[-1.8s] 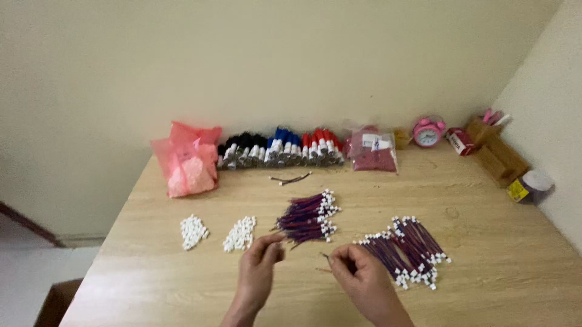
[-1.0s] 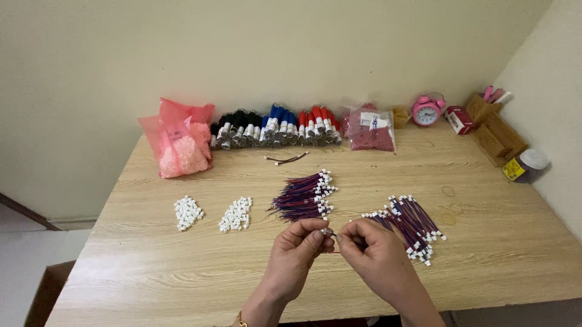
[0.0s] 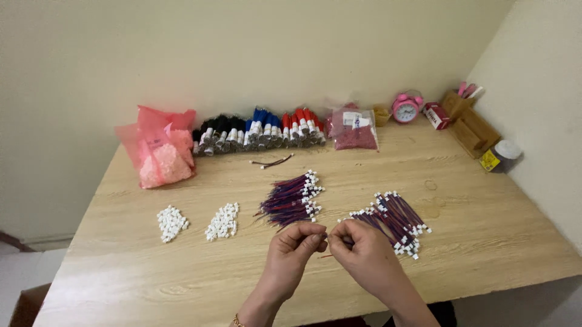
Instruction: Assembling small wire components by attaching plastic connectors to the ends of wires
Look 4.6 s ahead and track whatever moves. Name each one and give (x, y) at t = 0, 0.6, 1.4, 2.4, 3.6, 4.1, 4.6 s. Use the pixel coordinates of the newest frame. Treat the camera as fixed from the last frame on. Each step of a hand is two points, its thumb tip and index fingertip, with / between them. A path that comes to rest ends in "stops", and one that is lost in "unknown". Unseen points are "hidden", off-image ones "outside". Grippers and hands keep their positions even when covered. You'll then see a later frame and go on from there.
red and blue wire lead: (331, 242) (339, 215) (339, 221) (346, 235) hidden hidden hidden
white plastic connector: (325, 236) (326, 213) (328, 222) (337, 232) hidden hidden hidden
red and blue wire lead: hidden hidden hidden hidden (326, 217) (345, 219) (346, 221)
left hand: (320, 237)/(323, 231) (324, 214)/(326, 207) (326, 223)/(328, 217) (303, 226)/(307, 216) (286, 215)/(288, 214) (343, 220)/(347, 216) (315, 225)/(315, 231)
right hand: (334, 240)/(336, 247) (337, 224)/(335, 220) (342, 223)/(342, 226) (343, 239)/(345, 237) (336, 227)/(340, 222) (343, 223)/(345, 211) (376, 221)/(380, 201)

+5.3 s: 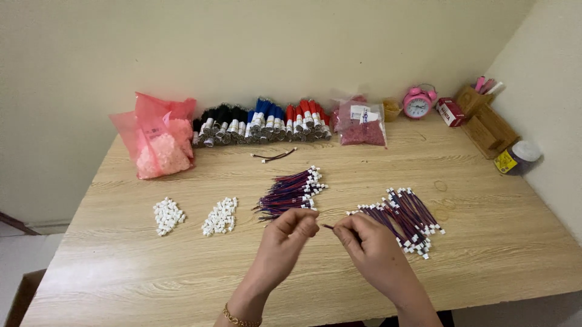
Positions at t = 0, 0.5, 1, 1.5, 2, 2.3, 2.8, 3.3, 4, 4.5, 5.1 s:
red and blue wire lead: (333, 228) (331, 226) (327, 231) (319, 232) (327, 236) (335, 241) (336, 243) (335, 243) (336, 242) (338, 231) (338, 232)
left hand: (313, 222)/(319, 216) (322, 227)/(321, 233) (316, 230)/(317, 227) (233, 226)/(230, 226) (299, 226)/(296, 217) (319, 236)/(324, 230) (321, 236)/(325, 232) (321, 236)/(326, 233) (325, 239)/(328, 236) (324, 228)/(326, 222) (323, 231)/(326, 226)
right hand: (335, 229)/(336, 234) (335, 229)/(332, 233) (333, 235)/(331, 236) (323, 233)/(324, 240) (328, 237)/(331, 245) (336, 240)/(334, 250) (339, 243)/(341, 254) (338, 241)/(342, 252) (336, 240)/(338, 250) (333, 244)/(332, 237) (340, 239)/(342, 240)

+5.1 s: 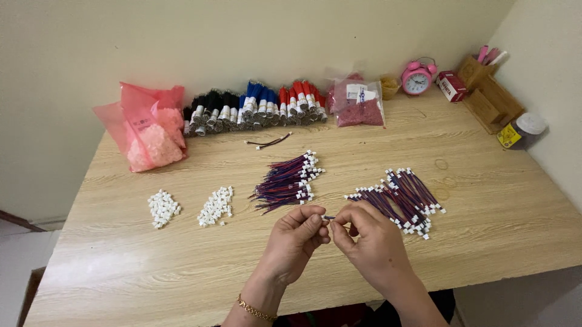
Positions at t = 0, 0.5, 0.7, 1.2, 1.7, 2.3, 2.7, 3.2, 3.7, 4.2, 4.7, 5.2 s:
red and blue wire lead: (333, 220) (335, 218) (338, 221) (359, 217) (374, 230) hidden hidden hidden hidden hidden hidden hidden
white plastic connector: (323, 217) (329, 218) (327, 220) (353, 212) hidden hidden hidden hidden hidden hidden hidden hidden
red and blue wire lead: hidden hidden hidden hidden (303, 208) (319, 216) (332, 219) (326, 230) (326, 222) (329, 225) (329, 227) (326, 235)
left hand: (320, 218)/(323, 213) (327, 220)/(330, 216) (317, 220)/(317, 209) (289, 203)/(284, 198) (304, 210)/(301, 209) (319, 227)/(321, 211) (305, 225)/(307, 229) (323, 230)/(321, 237) (319, 221)/(320, 227) (322, 223)/(321, 227) (223, 228)/(222, 218) (279, 226)/(279, 225)
right hand: (336, 226)/(339, 227) (335, 221)/(338, 222) (334, 225)/(337, 224) (354, 220)/(360, 212) (314, 209)/(312, 199) (324, 221)/(321, 212) (365, 217)/(364, 206) (327, 230)/(326, 227) (332, 224)/(332, 232) (332, 228)/(331, 229) (331, 231)/(329, 232) (327, 235)/(328, 242)

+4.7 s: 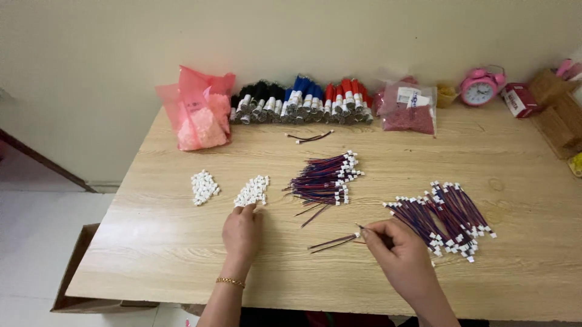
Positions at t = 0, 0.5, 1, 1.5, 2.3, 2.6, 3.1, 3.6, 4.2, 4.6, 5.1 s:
red and blue wire lead: (365, 231) (362, 239) (368, 242) (366, 242) (365, 238) (364, 234) (367, 236) (368, 235) (389, 232) (409, 240) hidden
white plastic connector: hidden hidden (355, 235) (355, 237) (355, 235) (348, 228) (350, 231) (354, 233) (381, 226) hidden hidden
red and blue wire lead: (334, 243) (334, 243) hidden hidden hidden hidden hidden hidden (347, 237) (359, 230) (369, 231)
left hand: (255, 215)/(255, 205) (312, 222)/(313, 220) (348, 240)/(352, 232) (349, 239)/(353, 234) (350, 238)/(351, 235) (344, 231)/(344, 225) (346, 234)/(347, 228) (351, 238)/(351, 230) (345, 243)/(339, 236) (352, 235)/(350, 232) (345, 235)/(347, 241)
right hand: (366, 235)/(364, 236) (362, 238)/(362, 245) (370, 243)/(365, 251) (368, 242)/(371, 252) (364, 239)/(362, 246) (359, 249)/(353, 242) (367, 241)/(368, 246) (366, 240)/(368, 245) (390, 236)/(389, 234) (364, 226)/(362, 226) (388, 231)/(386, 224)

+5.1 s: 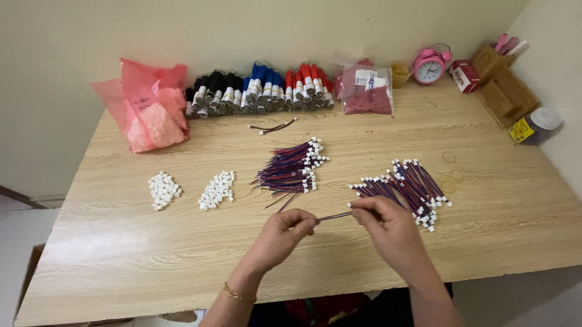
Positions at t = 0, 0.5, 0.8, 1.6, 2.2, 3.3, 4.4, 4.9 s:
red and blue wire lead: (332, 216) (335, 217) (337, 219) (323, 225) (323, 216) (327, 223) stops
left hand: (315, 222)/(317, 227) (332, 217)/(337, 231) (320, 227)/(323, 231) (316, 225)/(318, 231) (315, 215)/(317, 218) (230, 197)/(228, 201) (311, 214)/(315, 219) (310, 213)/(313, 217)
right hand: (355, 213)/(352, 206) (340, 219)/(335, 218) (359, 209)/(356, 203) (325, 224)/(328, 229) (329, 217)/(329, 226) (328, 222)/(328, 228) stops

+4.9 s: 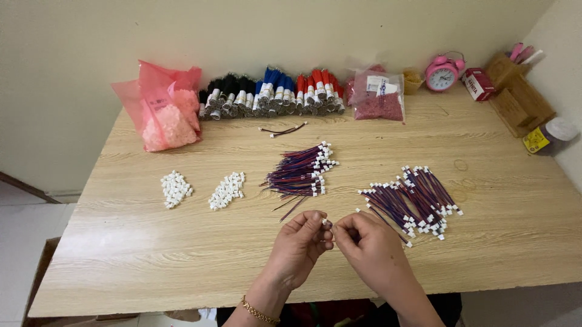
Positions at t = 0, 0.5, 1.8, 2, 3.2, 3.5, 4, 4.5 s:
left hand: (319, 216)/(322, 220) (324, 220)/(327, 222) (327, 221)/(331, 222) (328, 222)/(333, 222) (332, 228)/(335, 223) (325, 217)/(328, 212) (326, 221)/(330, 215) (329, 225)/(331, 218)
right hand: (338, 230)/(339, 236) (341, 233)/(342, 239) (343, 230)/(345, 237) (343, 228)/(345, 234) (342, 226)/(343, 233) (342, 225)/(334, 222) (343, 226)/(345, 227) (345, 228)/(346, 230)

